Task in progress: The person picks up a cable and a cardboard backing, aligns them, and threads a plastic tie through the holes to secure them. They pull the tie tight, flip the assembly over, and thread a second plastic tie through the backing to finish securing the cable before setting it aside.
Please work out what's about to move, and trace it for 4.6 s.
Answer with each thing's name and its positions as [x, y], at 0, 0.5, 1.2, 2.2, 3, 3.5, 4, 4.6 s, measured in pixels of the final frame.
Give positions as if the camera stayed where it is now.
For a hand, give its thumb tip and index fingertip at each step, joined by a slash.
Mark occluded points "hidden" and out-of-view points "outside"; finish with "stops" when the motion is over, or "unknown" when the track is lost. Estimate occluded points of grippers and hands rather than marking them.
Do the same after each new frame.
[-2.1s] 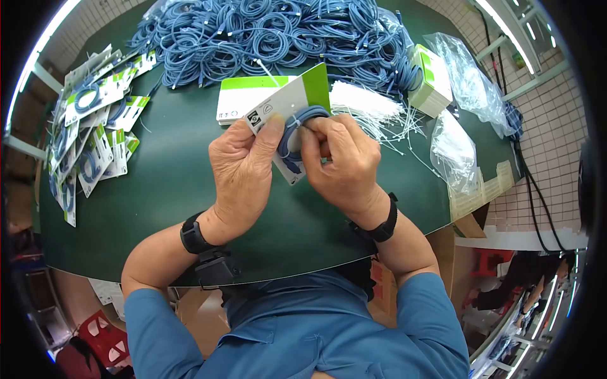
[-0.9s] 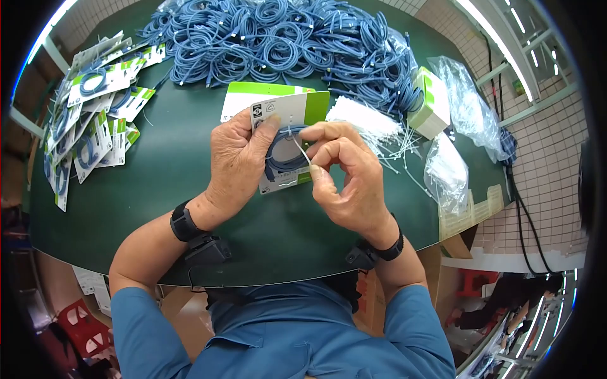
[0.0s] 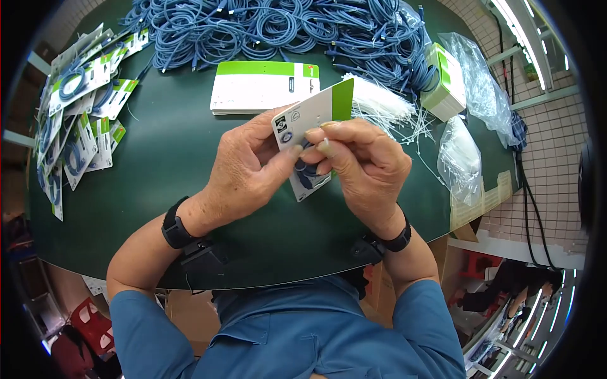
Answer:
green and white backing card: [311, 135] [305, 137] [305, 150] [303, 148] [307, 161] stops
white plastic zip tie: [321, 141] [327, 148] [315, 151] [325, 148] [330, 133] [329, 133] [325, 153] [328, 153]
left hand: [303, 148]/[309, 115] [301, 143]/[301, 107] [302, 139]/[299, 107] [299, 136]/[300, 104] [305, 145]/[308, 116] stops
right hand: [322, 144]/[322, 131] [330, 150]/[332, 142] [313, 147]/[325, 142] [325, 153]/[331, 141] [331, 134]/[343, 123] [323, 135]/[327, 121] [324, 148]/[329, 144] [325, 142]/[331, 137]

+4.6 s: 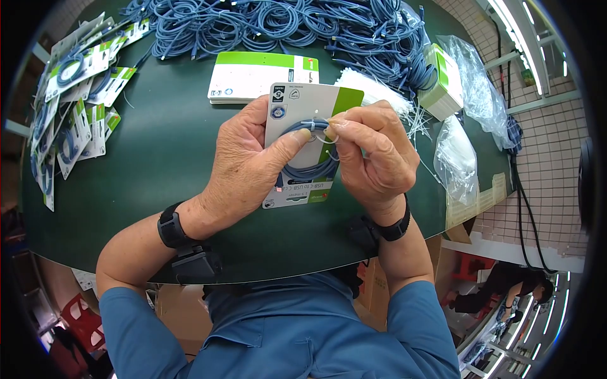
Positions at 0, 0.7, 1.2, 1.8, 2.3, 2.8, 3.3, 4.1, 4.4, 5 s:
green and white backing card: [308, 146] [308, 148] [307, 150] [307, 148] [305, 146] [329, 167] [328, 172] [306, 168] [287, 137] [323, 114]
coiled blue cable: [308, 149] [308, 152] [307, 155] [306, 155] [305, 152] [326, 176] [326, 178] [308, 178] [292, 144] [323, 110]
white plastic zip tie: [329, 138] [331, 137] [325, 136] [319, 135] [316, 130] [333, 158] [327, 157] [333, 116] [332, 104] [330, 79]
right hand: [326, 129]/[333, 122] [330, 124]/[339, 118] [325, 123]/[328, 116] [326, 129]/[324, 122] [353, 108]/[356, 94] [349, 122]/[332, 128] [342, 117]/[334, 121] [347, 102]/[345, 104] [327, 126]/[310, 108] [347, 103]/[330, 95]

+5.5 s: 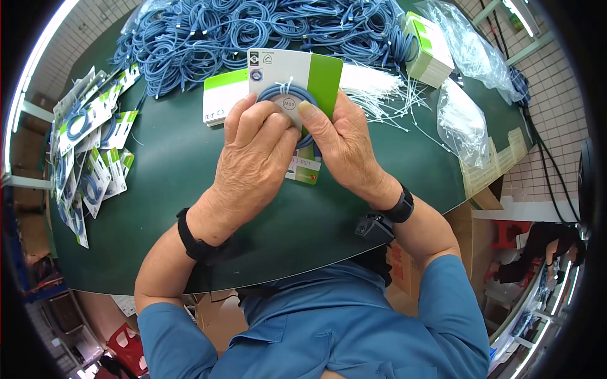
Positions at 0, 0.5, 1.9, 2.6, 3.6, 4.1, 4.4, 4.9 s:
green and white backing card: [291, 115] [305, 91] [297, 101] [223, 110] [83, 125] stops
coiled blue cable: [288, 114] [300, 101] [294, 104] [221, 106] [77, 128] stops
white plastic zip tie: [285, 87] [312, 69] [305, 70] [215, 73] hidden hidden hidden hidden
coiled blue cable: hidden hidden hidden hidden [184, 56] [193, 45] [186, 34] [299, 91]
left hand: [282, 150]/[292, 127] [289, 129]/[260, 73] [280, 128]/[285, 115] [192, 131]/[201, 125] [184, 83]/[179, 68] [191, 44]/[189, 38] [178, 27]/[179, 28] [298, 125]/[307, 91]
right hand: [302, 105]/[292, 92] [322, 95]/[317, 75] [314, 102]/[307, 81] [320, 87]/[308, 92] [290, 118]/[288, 124] [285, 131]/[284, 137] [281, 138]/[278, 141] [315, 101]/[294, 127]

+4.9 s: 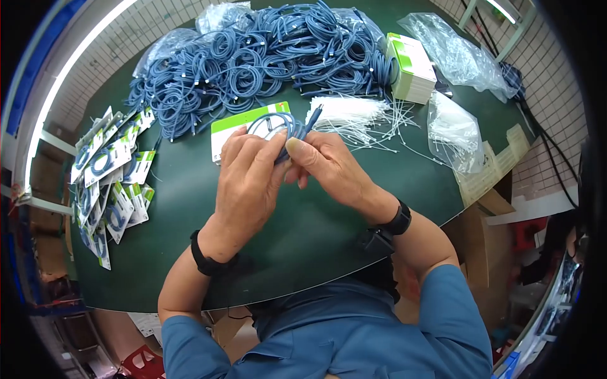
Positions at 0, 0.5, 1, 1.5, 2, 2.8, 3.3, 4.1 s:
coiled blue cable: [277, 135] [280, 126] [283, 128] [252, 131] [270, 139] [273, 142] [259, 152] [261, 166]
left hand: [283, 162]/[285, 134] [277, 174]/[289, 158] [295, 172]/[294, 160] [267, 165]/[267, 141] [276, 175]/[288, 145] [241, 142]/[258, 126] [224, 132]/[242, 120] [257, 141]/[264, 139]
right hand: [289, 143]/[280, 164] [307, 129]/[280, 130] [315, 119]/[286, 121] [274, 162]/[262, 166] [294, 137]/[278, 133] [295, 134]/[281, 123] [280, 146]/[265, 132] [276, 153]/[262, 160]

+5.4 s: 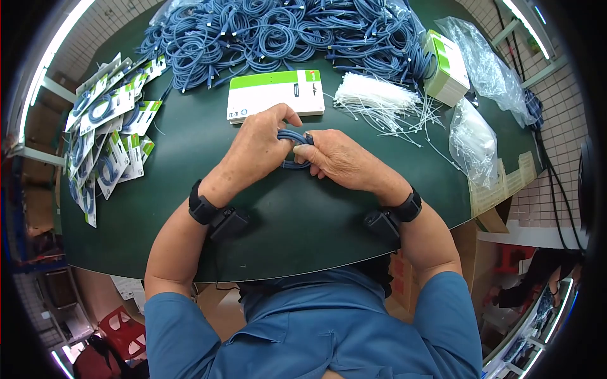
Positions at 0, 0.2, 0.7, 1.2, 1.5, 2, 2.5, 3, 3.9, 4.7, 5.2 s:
coiled blue cable: [292, 149] [293, 148] [309, 104] [305, 110] [307, 113] [302, 105] [305, 121] [315, 124] [331, 98] [341, 82] [320, 92]
green and white backing card: [275, 95] [275, 95] [275, 95] [275, 95] [275, 95] [275, 95] [275, 95] [275, 95] [275, 95] [285, 92] [304, 143]
left hand: [285, 139]/[294, 124] [290, 138]/[294, 117] [329, 156]/[338, 93] [319, 150]/[332, 101] [322, 148]/[331, 135] [313, 140]/[320, 128] [308, 158]/[325, 150] [304, 164]/[323, 155] [285, 117]/[286, 86] [274, 107]/[279, 72] [277, 146]/[282, 142]
right hand: [297, 147]/[303, 164] [297, 145]/[302, 161] [330, 105]/[316, 128] [322, 112]/[316, 124] [328, 109]/[321, 121] [319, 133]/[321, 114] [322, 147]/[320, 136] [332, 165]/[328, 143] [337, 130]/[331, 113] [342, 108]/[336, 93] [325, 124]/[322, 110]

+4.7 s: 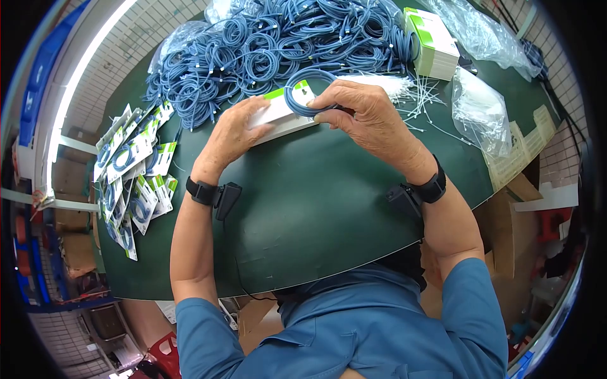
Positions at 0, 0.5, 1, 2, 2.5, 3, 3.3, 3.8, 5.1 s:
coiled blue cable: [312, 93] [293, 109] [290, 106] [287, 129] [284, 133] [276, 148] [273, 151] [278, 150] [241, 130]
green and white backing card: [278, 112] [298, 157] [281, 163] [289, 151] [277, 142] [273, 157] [275, 160] [279, 159] [250, 133]
left hand: [270, 129]/[266, 96] [273, 165]/[277, 161] [272, 171]/[264, 162] [287, 164]/[297, 158] [289, 165]/[300, 164] [283, 158]/[289, 154] [270, 151]/[274, 148] [270, 150]/[277, 147] [236, 135]/[236, 132]
right hand: [320, 117]/[311, 105] [307, 136]/[298, 125] [299, 132]/[294, 122] [305, 152]/[294, 141] [301, 162]/[291, 150] [295, 175]/[286, 163] [293, 183]/[283, 165] [293, 181]/[282, 166] [339, 108]/[346, 105]

